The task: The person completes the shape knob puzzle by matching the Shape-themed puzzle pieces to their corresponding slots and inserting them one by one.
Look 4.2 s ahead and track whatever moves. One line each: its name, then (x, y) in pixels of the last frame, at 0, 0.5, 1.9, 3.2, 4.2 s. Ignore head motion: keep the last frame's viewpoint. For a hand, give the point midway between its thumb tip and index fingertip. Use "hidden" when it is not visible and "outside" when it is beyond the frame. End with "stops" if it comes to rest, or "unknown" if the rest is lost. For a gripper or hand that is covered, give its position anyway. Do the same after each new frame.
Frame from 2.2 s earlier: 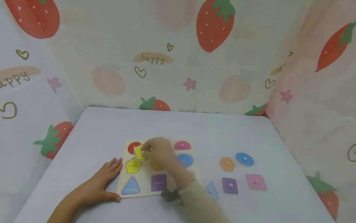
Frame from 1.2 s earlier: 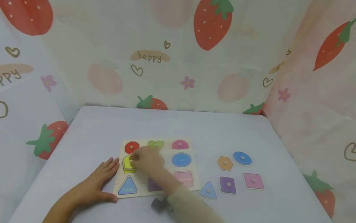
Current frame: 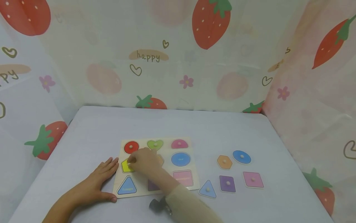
right hand: (130, 159) (131, 159) (167, 156) (218, 153) (219, 157)

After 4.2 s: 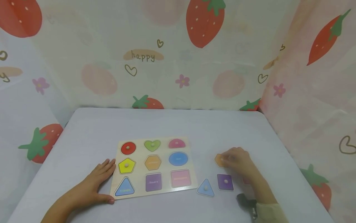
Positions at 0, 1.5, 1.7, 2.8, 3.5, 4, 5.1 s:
orange hexagon puzzle piece: (222, 160) (210, 147) (205, 145) (164, 142) (157, 147) (155, 154) (151, 162)
right hand: (216, 155) (205, 147) (199, 144) (162, 140) (157, 145) (155, 151) (152, 158)

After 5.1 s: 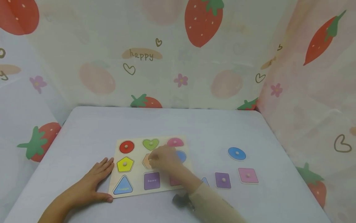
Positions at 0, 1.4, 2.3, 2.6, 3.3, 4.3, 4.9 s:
right hand: (150, 157) (152, 153) (181, 152) (190, 152) (214, 145) (228, 144) (230, 147)

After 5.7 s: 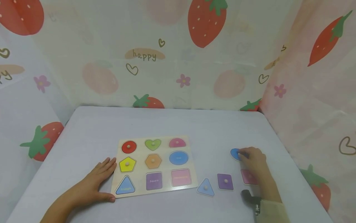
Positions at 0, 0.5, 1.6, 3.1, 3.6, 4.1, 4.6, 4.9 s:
blue oval puzzle piece: (239, 155) (234, 149) (200, 133) (181, 148) (179, 153) (179, 157) stops
right hand: (232, 150) (228, 145) (196, 134) (179, 146) (177, 150) (177, 153) stops

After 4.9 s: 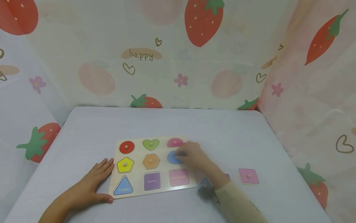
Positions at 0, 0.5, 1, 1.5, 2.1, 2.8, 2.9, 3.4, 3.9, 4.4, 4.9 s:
light blue triangle puzzle piece: (204, 184) (204, 184) (204, 184) (204, 184) (204, 184) (204, 184) (204, 184) (205, 186) (205, 186) (206, 178) (192, 166)
right hand: (175, 154) (174, 153) (174, 152) (182, 148) (197, 155) (198, 171) (198, 174) (198, 181) (200, 181) (200, 172) (188, 163)

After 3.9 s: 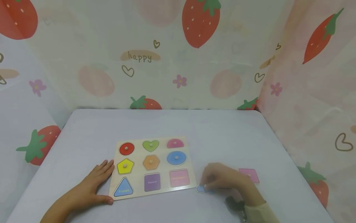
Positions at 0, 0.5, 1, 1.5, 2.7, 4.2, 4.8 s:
light blue triangle puzzle piece: (205, 186) (206, 178) (192, 167) (167, 162) (132, 174) (121, 189) (122, 188)
right hand: (200, 181) (200, 173) (187, 164) (163, 161) (131, 170) (121, 184) (122, 183)

